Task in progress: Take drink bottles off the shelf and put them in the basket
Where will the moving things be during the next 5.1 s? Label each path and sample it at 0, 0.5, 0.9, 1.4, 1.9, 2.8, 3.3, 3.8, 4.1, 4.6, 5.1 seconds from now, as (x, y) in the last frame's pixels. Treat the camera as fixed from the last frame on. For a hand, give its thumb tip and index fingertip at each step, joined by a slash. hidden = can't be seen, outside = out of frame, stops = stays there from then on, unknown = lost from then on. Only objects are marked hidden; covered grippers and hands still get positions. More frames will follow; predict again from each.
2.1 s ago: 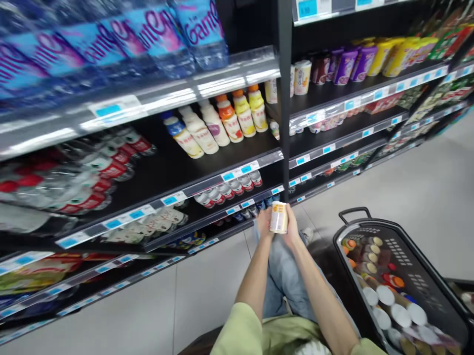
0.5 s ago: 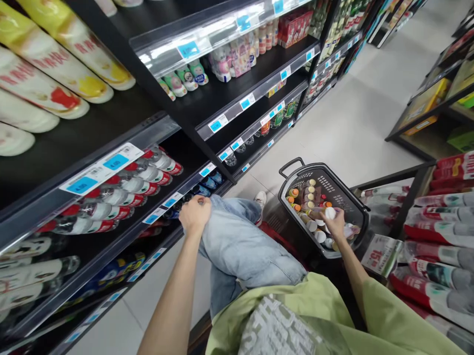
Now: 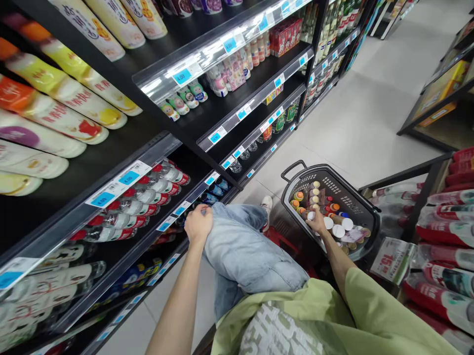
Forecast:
yellow drink cup with white lid: (312, 217) (309, 217) (306, 215) hidden hidden hidden hidden (303, 228) stops
left hand: (207, 209)/(208, 207) (207, 207)/(207, 207) (206, 209)/(208, 208) (206, 214)/(210, 213) (204, 216)/(208, 214) (207, 219)/(210, 214) (206, 218)/(209, 216) (210, 209)/(211, 210) (207, 210)/(210, 210) (207, 210)/(210, 209) (214, 211)/(214, 212)
right hand: (308, 220)/(310, 211) (304, 218)/(306, 212) (305, 210)/(305, 210) (276, 195)/(276, 193) (215, 265)/(213, 270) (217, 263)/(220, 265) (217, 263)/(217, 266) (221, 251)/(218, 255) stops

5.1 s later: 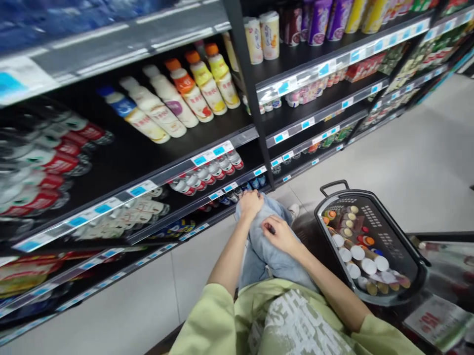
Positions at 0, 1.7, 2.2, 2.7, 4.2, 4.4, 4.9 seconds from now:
red-capped clear water bottle: hidden outside (9, 192) (73, 185) (266, 222) stops
left hand: (260, 195)/(258, 196) outside (36, 191)/(21, 185) (81, 178)/(65, 182) (252, 202)/(265, 197) stops

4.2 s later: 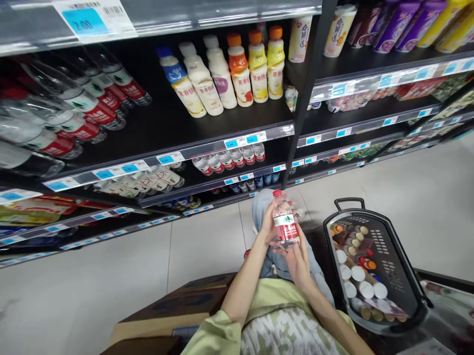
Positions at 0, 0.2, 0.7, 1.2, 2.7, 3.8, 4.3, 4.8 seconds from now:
red-capped clear water bottle: (285, 221) (284, 221) (285, 221) (284, 220) (283, 231) (276, 228) (283, 227) (284, 227)
left hand: (276, 198)/(288, 196) (276, 198)/(287, 196) (276, 200)/(288, 195) (276, 201)/(287, 195) (275, 205)/(289, 202) (267, 203)/(280, 203) (270, 201)/(278, 202) (271, 202)/(278, 202)
right hand: (294, 241)/(295, 221) (291, 243)/(293, 221) (292, 246)/(294, 225) (294, 244)/(292, 224) (274, 257)/(293, 230) (270, 257)/(287, 233) unknown

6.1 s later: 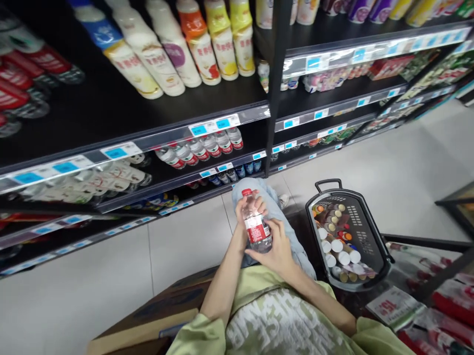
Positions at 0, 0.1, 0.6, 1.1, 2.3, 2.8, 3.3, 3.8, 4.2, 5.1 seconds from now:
red-capped clear water bottle: (256, 223) (258, 223) (291, 224) (297, 224) (353, 237) (365, 244) (365, 244) (370, 259) (372, 260) (384, 265)
left hand: (247, 194)/(257, 194) (250, 197)/(260, 196) (284, 241)/(279, 210) (284, 245)/(283, 228) (281, 216)/(287, 212) (280, 217)/(285, 216) (281, 215)/(286, 215) (282, 214)/(288, 215) (282, 213)/(286, 215) (278, 219)/(284, 222)
right hand: (250, 248)/(263, 222) (251, 247)/(264, 219) (280, 244)/(286, 215) (304, 223)/(288, 214) (365, 233)/(370, 246) (372, 243)/(373, 245) (372, 247)/(374, 247) (378, 263)/(380, 262) (379, 263)/(381, 262) (318, 196)/(317, 189)

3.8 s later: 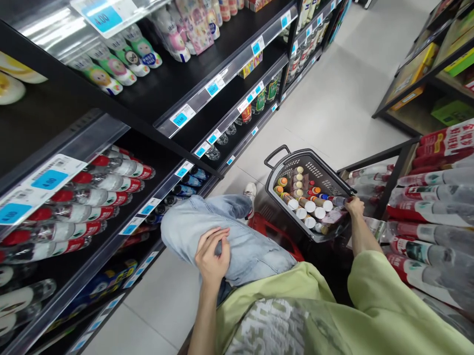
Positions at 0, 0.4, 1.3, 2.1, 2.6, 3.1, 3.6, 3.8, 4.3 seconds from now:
red-capped clear water bottle: (340, 202) (342, 202) (340, 218) stops
left hand: (225, 238)/(232, 234) (225, 237)/(232, 235) (221, 248)/(229, 247) (230, 256)/(230, 259) (102, 332)/(129, 313) unknown
right hand: (346, 203)/(348, 200) (347, 202)/(348, 200) (257, 190)/(255, 181) (161, 253)/(164, 241) (158, 244)/(166, 237) (153, 244)/(165, 240) (149, 242)/(157, 238) (148, 241)/(156, 237) (142, 247)/(145, 242)

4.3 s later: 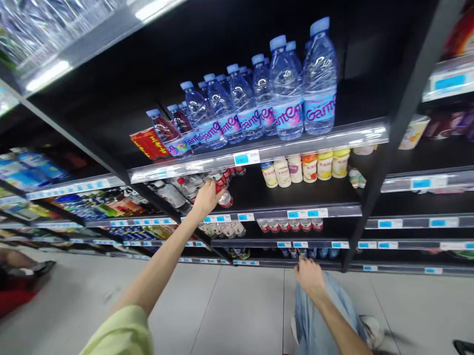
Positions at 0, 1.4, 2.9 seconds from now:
red-capped clear water bottle: (221, 194) (391, 339) (348, 308)
left hand: (226, 189)/(220, 186) (390, 307)/(388, 306) (337, 268)/(353, 275)
right hand: (300, 266)/(300, 262) (372, 354)/(387, 342) (336, 333)/(350, 313)

